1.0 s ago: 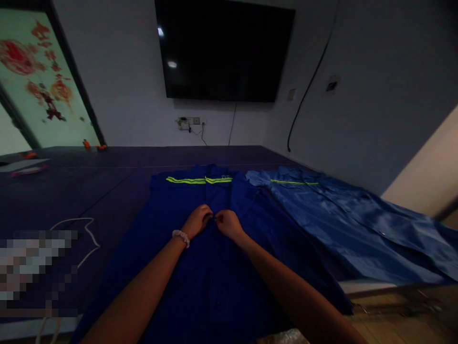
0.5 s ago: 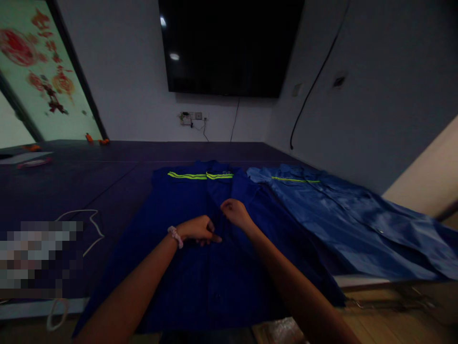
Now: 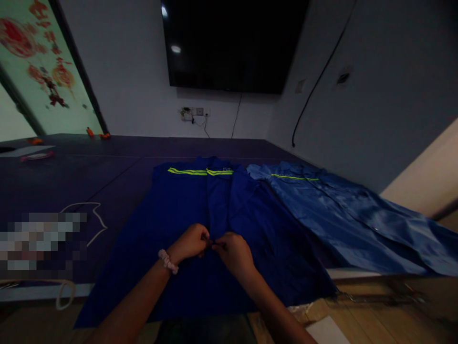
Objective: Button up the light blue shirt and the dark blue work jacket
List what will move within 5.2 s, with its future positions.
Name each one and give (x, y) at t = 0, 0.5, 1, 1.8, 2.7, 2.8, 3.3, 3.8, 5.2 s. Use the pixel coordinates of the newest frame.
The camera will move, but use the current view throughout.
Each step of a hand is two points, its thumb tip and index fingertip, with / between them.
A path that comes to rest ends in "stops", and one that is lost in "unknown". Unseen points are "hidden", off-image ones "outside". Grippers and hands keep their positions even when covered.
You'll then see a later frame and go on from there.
left hand: (209, 244)/(209, 246) (210, 240)/(208, 245) (212, 238)/(211, 249) (208, 243)/(215, 246) (211, 238)/(214, 244) (210, 238)/(213, 245) (212, 237)/(216, 237) (213, 283)/(207, 289) (216, 299)/(222, 293)
right hand: (216, 247)/(214, 249) (217, 244)/(216, 246) (211, 249)/(214, 244) (218, 245)/(213, 243) (218, 244)/(215, 246) (219, 245)/(214, 245) (222, 242)/(217, 241) (228, 289)/(220, 286) (224, 286)/(219, 293)

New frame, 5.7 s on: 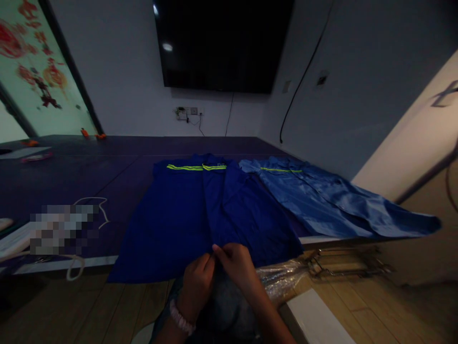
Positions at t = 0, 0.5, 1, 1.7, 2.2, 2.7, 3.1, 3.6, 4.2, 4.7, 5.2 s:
dark blue work jacket: (208, 211) (209, 211) (209, 212) (213, 210) (207, 202) stops
left hand: (210, 266)/(218, 262) (213, 266)/(217, 270) (223, 270)/(226, 272) (203, 185)/(201, 187) (199, 172)/(203, 170) (202, 173)/(206, 170) (202, 173)/(207, 169) (201, 172)/(206, 169) (200, 170)/(204, 165) stops
right hand: (215, 246)/(221, 263) (219, 249)/(223, 262) (226, 249)/(231, 260) (234, 200)/(233, 196) (205, 168)/(206, 171) (212, 172)/(209, 174) (211, 172)/(207, 172) (207, 170)/(205, 171) stops

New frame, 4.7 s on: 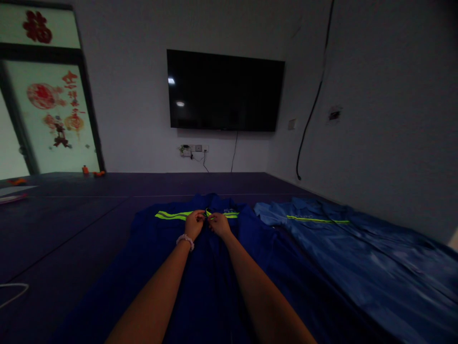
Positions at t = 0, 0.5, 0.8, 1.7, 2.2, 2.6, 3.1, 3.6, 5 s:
dark blue work jacket: (210, 282) (211, 281) (212, 282) (212, 281) (212, 281) (212, 281) (214, 298) (215, 304) (213, 306)
left hand: (201, 221)/(206, 213) (202, 222)/(206, 213) (205, 220)/(207, 212) (202, 221)/(204, 214) (202, 222)/(204, 214) (203, 221)/(205, 214) (201, 239)/(203, 239) (206, 245)/(211, 244) (204, 243)/(206, 237)
right hand: (210, 221)/(207, 220) (209, 222)/(207, 221) (211, 222)/(207, 220) (209, 223)/(207, 223) (209, 222)/(207, 222) (210, 220)/(209, 222) (205, 245)/(214, 249) (217, 246)/(212, 244) (212, 247)/(208, 247)

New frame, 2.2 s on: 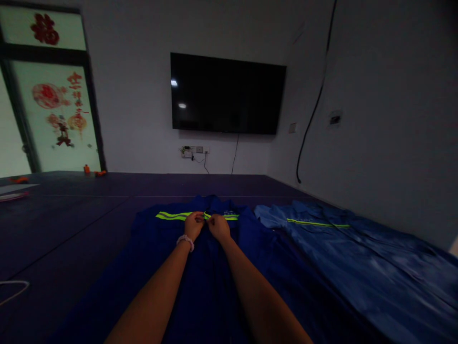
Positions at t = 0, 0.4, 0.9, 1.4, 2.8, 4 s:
dark blue work jacket: (211, 283) (211, 282) (213, 299) (214, 305) (212, 307) (214, 331)
left hand: (202, 223)/(204, 215) (203, 223)/(205, 216) (201, 240)/(203, 241) (206, 246)/(211, 245) (203, 245)/(206, 238) (201, 291)/(208, 285)
right hand: (209, 223)/(207, 223) (210, 221)/(209, 223) (205, 246)/(214, 250) (217, 248)/(212, 245) (212, 248)/(208, 248) (204, 294)/(216, 294)

